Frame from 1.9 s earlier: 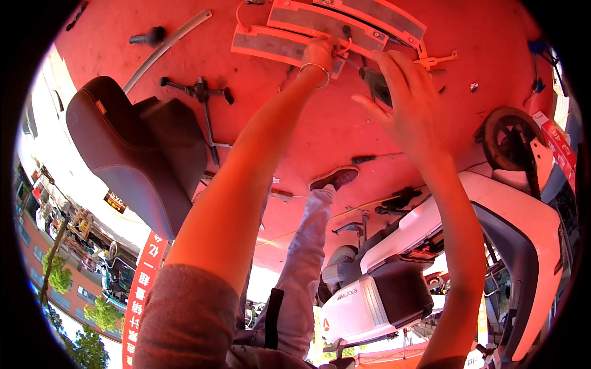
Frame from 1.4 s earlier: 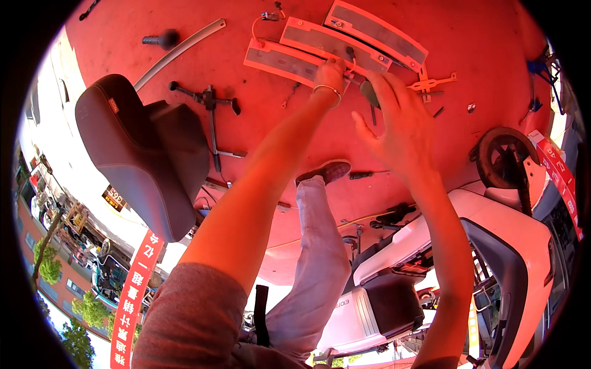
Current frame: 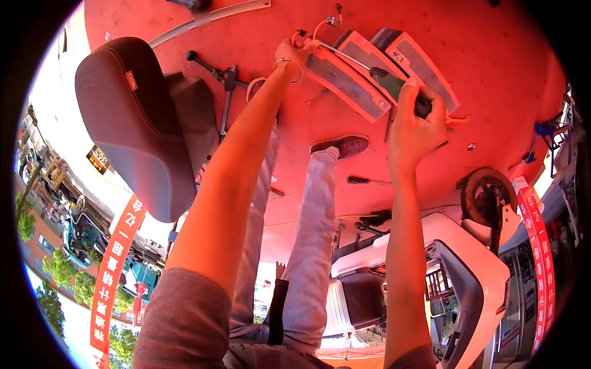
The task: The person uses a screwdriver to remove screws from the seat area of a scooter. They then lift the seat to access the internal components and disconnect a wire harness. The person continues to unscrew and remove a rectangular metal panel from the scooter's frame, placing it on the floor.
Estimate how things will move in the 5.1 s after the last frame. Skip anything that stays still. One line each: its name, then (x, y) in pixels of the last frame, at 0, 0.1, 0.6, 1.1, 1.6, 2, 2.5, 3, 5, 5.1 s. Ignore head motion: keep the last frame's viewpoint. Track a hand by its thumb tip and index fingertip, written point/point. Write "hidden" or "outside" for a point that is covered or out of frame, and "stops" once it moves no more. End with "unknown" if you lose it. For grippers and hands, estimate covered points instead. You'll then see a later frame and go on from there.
long screwdriver with green-black handle: (380, 77) (376, 80) (374, 81) (341, 74) hidden hidden hidden hidden (400, 286) (399, 287)
short red jumper wire with terminal caps: (319, 26) (324, 30) (321, 28) (321, 27) (321, 26) (323, 24) hidden hidden (405, 209) (408, 213)
left hand: (322, 41)/(304, 48) (327, 57)/(304, 54) (328, 59)/(306, 52) (324, 57)/(305, 48) (329, 59)/(314, 53) (328, 58)/(313, 53) (326, 54)/(313, 51) (322, 57)/(309, 55) (352, 209)/(348, 211) (353, 214)/(348, 216)
right hand: (413, 81)/(414, 89) (407, 83)/(410, 91) (403, 83)/(405, 91) (334, 98)/(348, 72) (319, 75)/(313, 49) (319, 80)/(319, 59) (323, 65)/(335, 55) (329, 74)/(330, 59) (404, 303)/(394, 303) (404, 303)/(394, 302)

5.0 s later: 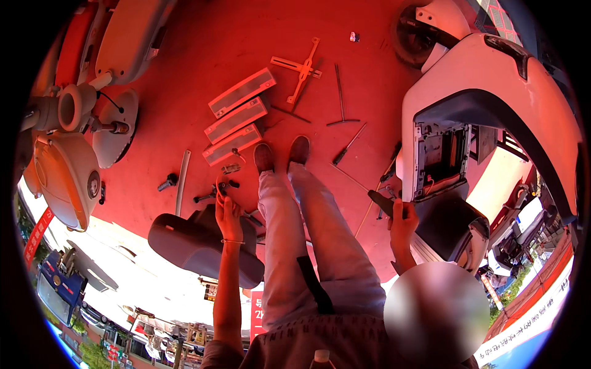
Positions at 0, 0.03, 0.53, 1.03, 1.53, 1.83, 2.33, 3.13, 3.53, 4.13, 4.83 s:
long screwdriver with green-black handle: (371, 194) (369, 195) (341, 237) (359, 272) (377, 269) (368, 245) (345, 160) (345, 161) (369, 236) (444, 287) (439, 232)
short red jumper wire with terminal caps: (222, 180) (221, 180) (248, 211) (324, 233) (381, 225) (368, 188) (348, 122) (352, 113) stops
left hand: (227, 198)/(228, 200) (227, 200)/(228, 202) (247, 218)/(247, 221) (312, 233)/(308, 236) (364, 222)/(363, 223) (354, 184)/(353, 186) (334, 119)/(333, 121) (340, 148)/(343, 142) (412, 193)/(420, 187) (437, 187)/(438, 182) (470, 224)/(469, 214)
right hand: (399, 201)/(394, 210) (397, 202)/(392, 210) (355, 250)/(339, 249) (359, 282)/(352, 280) (372, 275)/(365, 279) (366, 250)/(358, 255) (339, 166)/(339, 171) (341, 170)/(339, 174) (368, 245)/(363, 249) (441, 300)/(436, 297) (435, 241)/(433, 240)

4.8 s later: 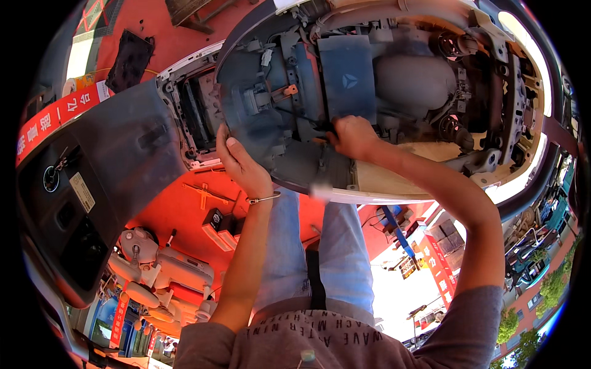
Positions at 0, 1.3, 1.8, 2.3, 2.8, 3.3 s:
long screwdriver with green-black handle: (316, 123) (315, 219) (288, 219) (266, 189) (247, 166) (228, 145)
red power cable with terminal boot: hidden (237, 132) (261, 129) (259, 144) (246, 140) (244, 134)
left hand: (228, 140)/(223, 126) (232, 148)/(228, 139) (255, 128)/(253, 128) (259, 148)/(260, 148) (241, 146)/(245, 149) (210, 134)/(215, 136)
right hand: (330, 137)/(336, 131) (356, 258)/(353, 255) (296, 239)/(293, 247) (267, 208)/(269, 218) (235, 183)/(241, 183) (211, 148)/(214, 153)

